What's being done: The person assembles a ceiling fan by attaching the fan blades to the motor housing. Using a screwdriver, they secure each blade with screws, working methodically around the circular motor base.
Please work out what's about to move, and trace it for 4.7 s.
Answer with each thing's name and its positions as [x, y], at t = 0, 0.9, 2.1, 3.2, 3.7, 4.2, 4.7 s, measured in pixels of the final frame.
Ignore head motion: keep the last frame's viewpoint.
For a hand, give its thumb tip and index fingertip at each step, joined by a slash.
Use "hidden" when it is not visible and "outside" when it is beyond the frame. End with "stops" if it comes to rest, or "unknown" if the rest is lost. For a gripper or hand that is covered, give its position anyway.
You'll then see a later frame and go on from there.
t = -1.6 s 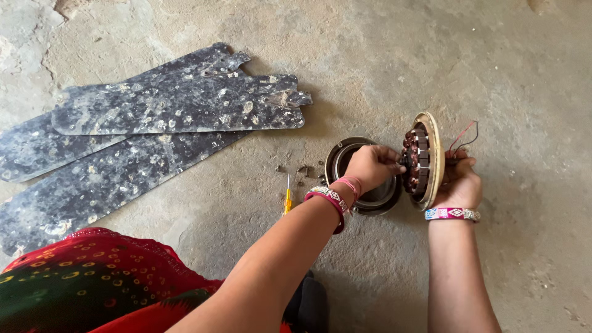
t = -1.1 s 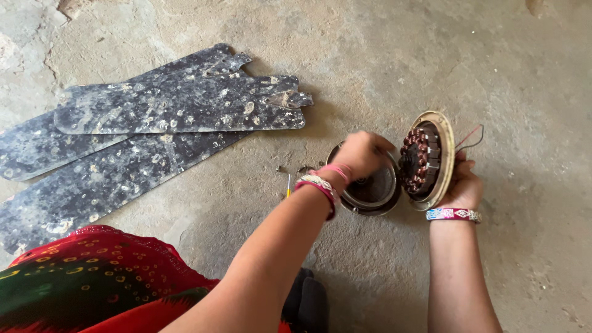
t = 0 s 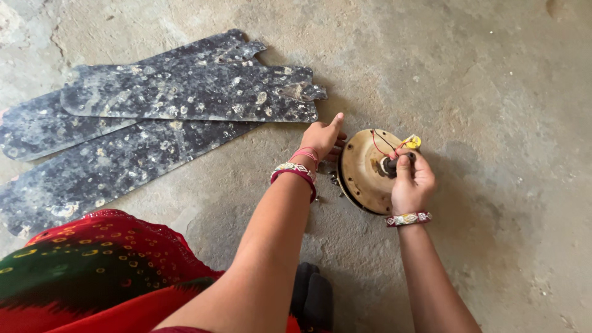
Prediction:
cream fan motor housing with shaft and wires: [376, 171] [372, 172] [383, 193] [391, 188] [389, 184] [388, 182] [383, 188]
left hand: [341, 114]/[341, 137] [347, 148]/[340, 143] [408, 23]/[381, 2] [317, 159]/[314, 158] [341, 188]/[341, 188] [345, 193]/[346, 195] [339, 199]/[342, 200]
right hand: [403, 156]/[399, 152] [388, 158]/[386, 158] [509, 170]/[509, 150] [404, 156]/[401, 154] [407, 151]/[399, 151] [409, 146]/[399, 146] [393, 171]/[394, 162]

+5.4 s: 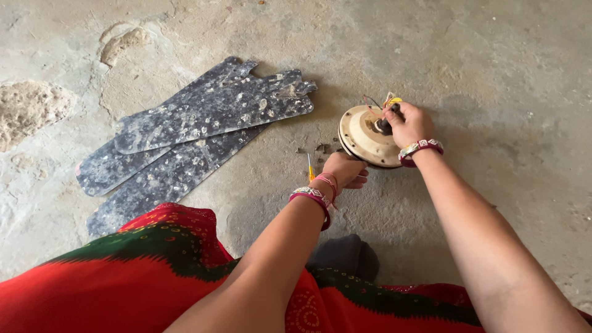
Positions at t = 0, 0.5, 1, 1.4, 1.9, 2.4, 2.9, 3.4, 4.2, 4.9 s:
left hand: [365, 163]/[365, 166] [366, 159]/[366, 164] [365, 166]/[366, 168] [365, 174]/[364, 174] [361, 164]/[361, 176] [359, 163]/[360, 176] [358, 165]/[358, 176] [356, 164]/[355, 174] [356, 161]/[353, 171] [351, 155]/[345, 167]
right hand: [386, 111]/[387, 111] [391, 109]/[389, 110] [383, 111]/[388, 110] [379, 115]/[382, 113] [379, 119]/[380, 118] [387, 119]/[392, 116] [398, 137]/[398, 140] [401, 144]/[396, 149] [403, 145]/[397, 151] [397, 154]/[391, 158]

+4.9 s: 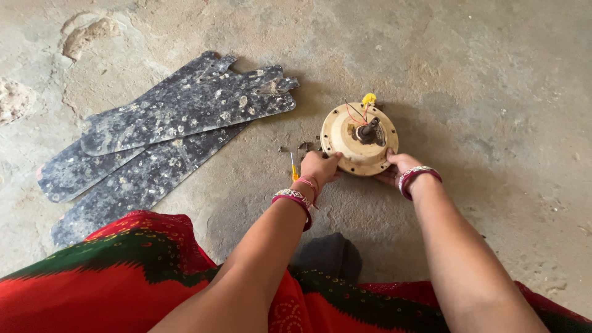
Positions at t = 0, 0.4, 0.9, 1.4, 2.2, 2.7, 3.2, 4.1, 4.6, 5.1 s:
left hand: [341, 152]/[336, 164] [341, 157]/[331, 166] [342, 158]/[336, 168] [341, 156]/[338, 167] [338, 170]/[340, 164] [338, 169]/[342, 165] [336, 172]/[339, 167] [333, 159]/[337, 168] [336, 163]/[338, 172] [333, 172]/[332, 176]
right hand: [387, 150]/[381, 154] [388, 152]/[382, 159] [372, 145]/[387, 115] [350, 156]/[366, 121] [369, 128]/[371, 118] [364, 121]/[363, 115] [360, 122]/[359, 119] [356, 120]/[355, 121] [362, 104]/[367, 96] [301, 136]/[298, 139]

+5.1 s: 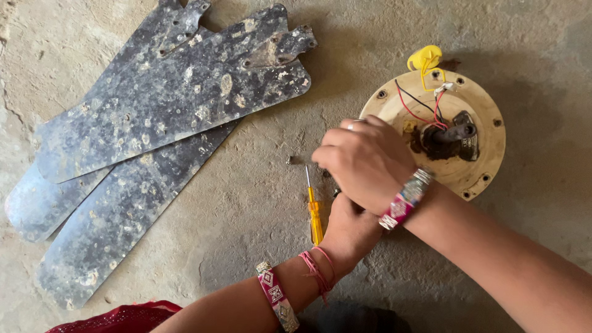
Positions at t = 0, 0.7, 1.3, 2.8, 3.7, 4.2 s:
cream fan motor housing with shaft and wires: [433, 137] [425, 137] [429, 134] [424, 119] [434, 107] [444, 108]
left hand: [389, 200]/[388, 201] [389, 188]/[395, 193] [394, 188]/[398, 190] [379, 186]/[385, 193] [406, 150]/[404, 154] [411, 152]/[410, 156]
right hand: [326, 156]/[322, 160] [400, 182]/[397, 179] [409, 209]/[410, 194] [319, 151]/[326, 145] [439, 181]/[434, 167] [438, 178]/[438, 166]

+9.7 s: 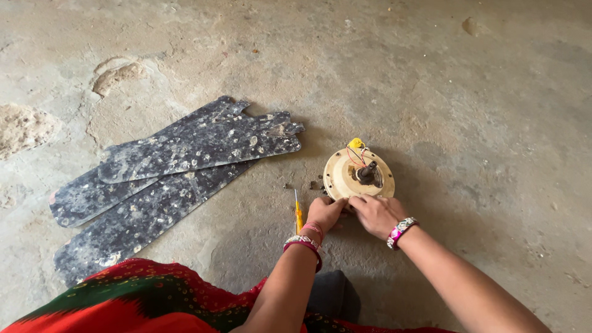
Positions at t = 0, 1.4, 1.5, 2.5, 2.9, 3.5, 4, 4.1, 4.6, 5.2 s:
right hand: [358, 210]/[354, 202] [354, 206]/[356, 201] [357, 209]/[354, 200] [357, 207]/[353, 201] [356, 208]/[355, 203] [357, 206]/[349, 201] [346, 206]/[349, 200] [348, 202]/[351, 197] [342, 247]/[342, 239] [346, 246]/[341, 239]

